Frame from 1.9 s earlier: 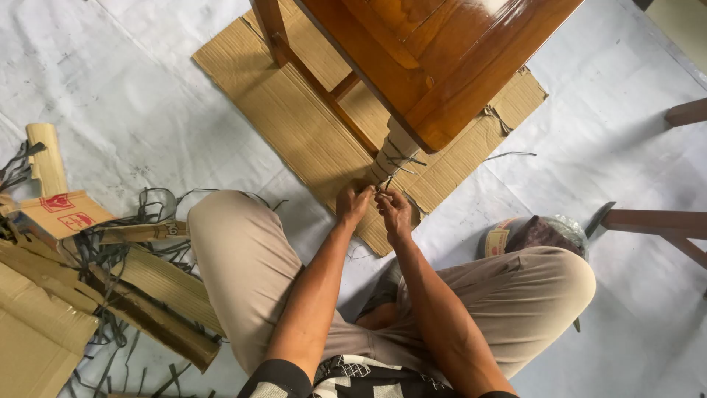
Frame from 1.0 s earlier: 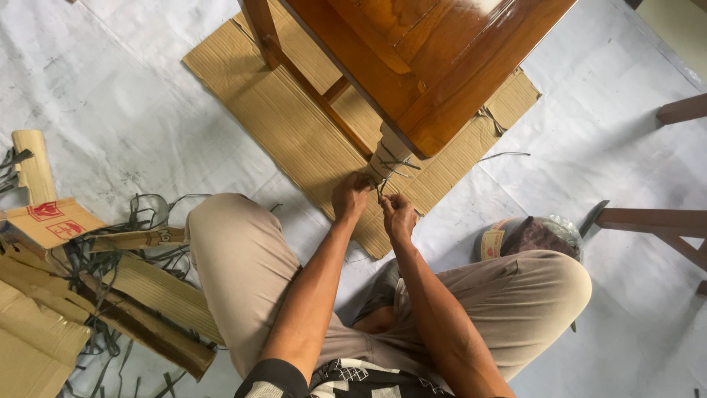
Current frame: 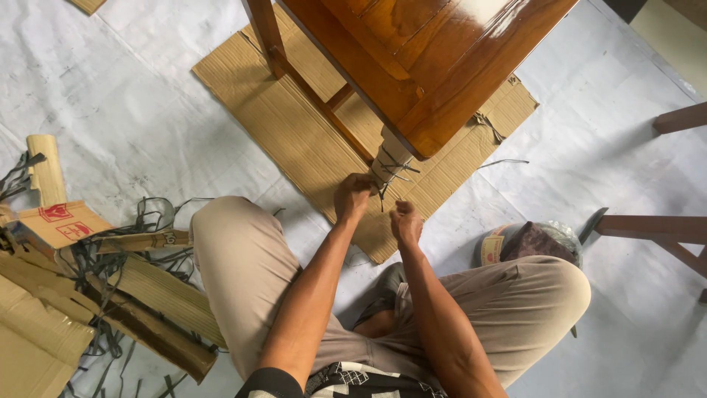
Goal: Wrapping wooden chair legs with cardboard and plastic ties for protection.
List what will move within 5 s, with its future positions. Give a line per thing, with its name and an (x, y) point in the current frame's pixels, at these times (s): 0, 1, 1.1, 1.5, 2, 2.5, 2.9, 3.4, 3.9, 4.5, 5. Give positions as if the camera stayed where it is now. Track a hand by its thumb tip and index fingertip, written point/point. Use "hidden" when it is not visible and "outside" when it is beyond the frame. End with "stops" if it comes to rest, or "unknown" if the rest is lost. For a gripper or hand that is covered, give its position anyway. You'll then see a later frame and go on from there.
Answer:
varnished wooden chair: (418, 55) (437, 45) (436, 42) (459, 26) (452, 33) (405, 35) (384, 42) (414, 63) stops
flat cardboard sheet: (345, 144) (345, 144) (345, 144) (365, 128) (366, 132) (353, 151) (341, 155) stops
folded cardboard strip: (144, 241) (144, 241) (144, 241) (144, 241) (144, 241) (144, 241) (144, 241) (144, 241) (144, 241) (144, 241) (159, 246)
black plastic tie: (382, 192) (429, 174) stops
left hand: (377, 187)/(373, 184) (313, 44)/(324, 24) (316, 34)/(325, 17) outside outside (295, 57)/(301, 55) (292, 108)/(290, 93) (326, 185)/(324, 185) (294, 229)/(291, 224) (229, 281)/(212, 260) (236, 254)/(222, 246)
right hand: (391, 212)/(397, 204) (480, 121)/(519, 64) (488, 115)/(527, 55) (544, 81)/(565, 22) (564, 77)/(570, 26) (573, 65)/(559, 12) (589, 77)/(564, 65) (517, 168)/(496, 155) (336, 223)/(336, 207) (272, 265)/(268, 253) (312, 246)/(309, 235)

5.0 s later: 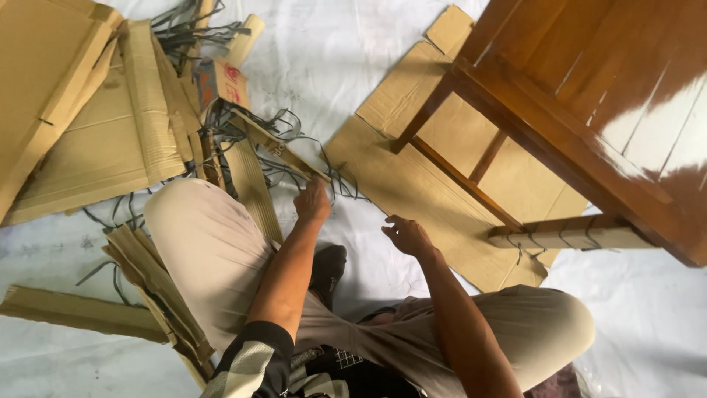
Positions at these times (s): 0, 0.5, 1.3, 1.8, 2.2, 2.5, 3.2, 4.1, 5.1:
folded cardboard strip: (278, 148) (383, 149) (461, 193) (477, 204) (487, 192) (485, 190) (495, 189) stops
black plastic tie: hidden hidden hidden hidden hidden hidden (347, 190) (371, 169) (467, 240)
left hand: (322, 195)/(317, 182) (406, 170)/(390, 167) (448, 170)/(436, 167) (446, 181)/(429, 188) (451, 171)/(434, 181) (447, 169)/(429, 174) (384, 192)/(375, 180) (373, 176)/(364, 173) (447, 253)/(444, 251)
right hand: (385, 230)/(386, 223) (410, 216)/(409, 206) (465, 228)/(485, 201) (492, 243)/(503, 225) (496, 233)/(502, 216) (495, 232)/(504, 213) (460, 219)/(467, 203) (433, 231)/(431, 224) (488, 223)/(482, 221)

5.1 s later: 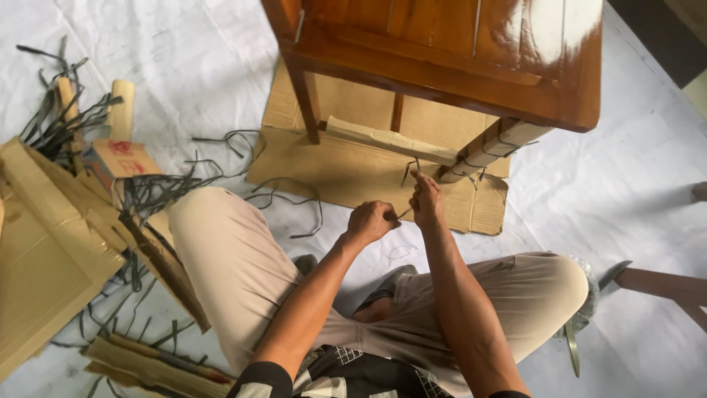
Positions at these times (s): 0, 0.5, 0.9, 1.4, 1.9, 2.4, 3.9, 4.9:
folded cardboard strip: (391, 142) (396, 128) (390, 142) (396, 137) (401, 128) (403, 121) (398, 128) (403, 118)
black plastic tie: (409, 199) (418, 206) (414, 191) (420, 194) (432, 183) (445, 151) (433, 165) (446, 154)
left hand: (396, 222)/(394, 221) (421, 167)/(431, 154) (424, 172)/(424, 159) (448, 155)/(432, 156) (449, 151)/(429, 143) (447, 150)/(440, 149) (447, 150)/(433, 149) (445, 152)/(448, 151)
right hand: (419, 173)/(414, 173) (437, 175)/(434, 175) (446, 164)/(444, 172) (450, 160)/(442, 167) (442, 166)/(435, 166) (455, 146)/(447, 154) (420, 179)/(429, 172) (444, 166)/(444, 160)

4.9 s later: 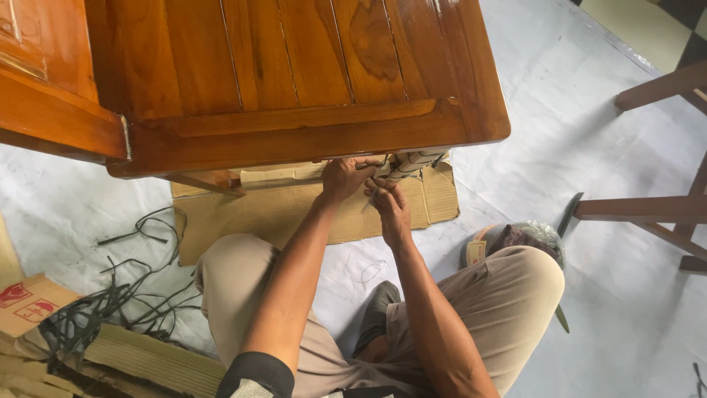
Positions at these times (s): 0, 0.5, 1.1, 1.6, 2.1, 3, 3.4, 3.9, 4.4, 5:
left hand: (375, 172)/(378, 167) (377, 176)/(382, 171) (376, 180)/(380, 174) (374, 175)/(378, 169) (377, 182)/(377, 177) (355, 156)/(359, 154) (372, 163)/(366, 161) (370, 167)/(368, 167) (373, 170)/(371, 166) (373, 174)/(374, 168)
right hand: (378, 189)/(377, 180) (374, 184)/(370, 182) (381, 179)/(387, 182) (370, 183)/(372, 180) (384, 174)/(382, 181) (380, 178)/(379, 182) (380, 183)/(378, 185) (376, 183)/(378, 178) (374, 185)/(372, 174) (377, 180)/(372, 178)

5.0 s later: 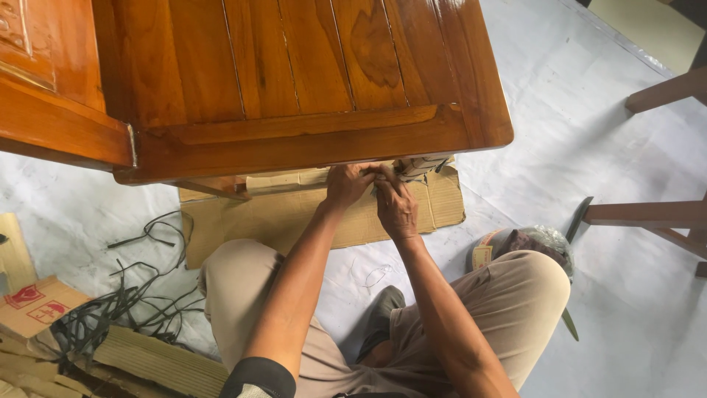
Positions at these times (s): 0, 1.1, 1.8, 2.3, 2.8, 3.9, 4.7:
folded cardboard strip: (317, 179) (318, 178) (319, 179) (315, 179) (316, 179) (335, 175) (335, 175)
black plastic tie: hidden hidden hidden hidden hidden (252, 262) (286, 268)
left hand: (376, 178)/(377, 173) (376, 179)/(380, 177) (371, 182)/(377, 176) (369, 178)/(374, 174) (371, 174)/(371, 171) (340, 218)/(344, 206) (327, 285)/(318, 272)
right hand: (380, 184)/(375, 183) (376, 182)/(379, 179) (378, 178)/(376, 181) (375, 177)/(377, 180) (378, 189)/(378, 190) (359, 224)/(360, 223) (338, 260)/(337, 256)

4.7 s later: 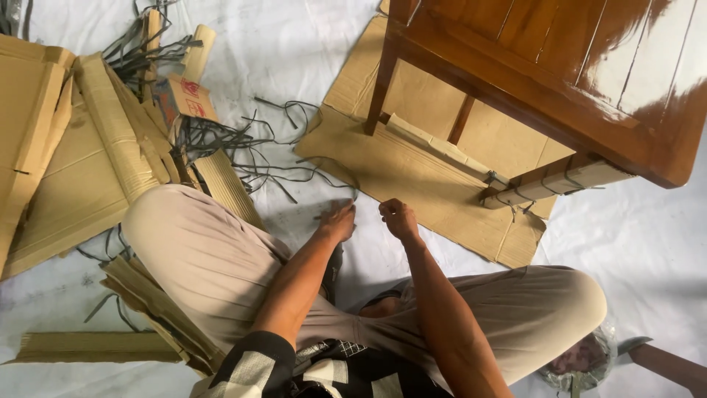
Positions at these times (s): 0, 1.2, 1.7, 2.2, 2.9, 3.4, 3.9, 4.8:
folded cardboard strip: (446, 151) (446, 151) (422, 135) (414, 145) (420, 135) stops
black plastic tie: (340, 182) (429, 185) (418, 173) (412, 171) (428, 151) (440, 135) (442, 134) (432, 138)
left hand: (354, 226)/(354, 213) (412, 167)/(415, 162) (428, 150)/(436, 136) (432, 155)/(428, 149) (442, 139)/(428, 136) (434, 146)/(435, 142) (428, 150)/(430, 146) (433, 151)/(431, 147)
right hand: (381, 210)/(381, 208) (440, 184)/(441, 183) (429, 171)/(432, 169) (428, 159)/(430, 157) (425, 156)/(422, 160) (448, 139)/(438, 144) (449, 142)/(446, 155) (420, 156)/(425, 156)

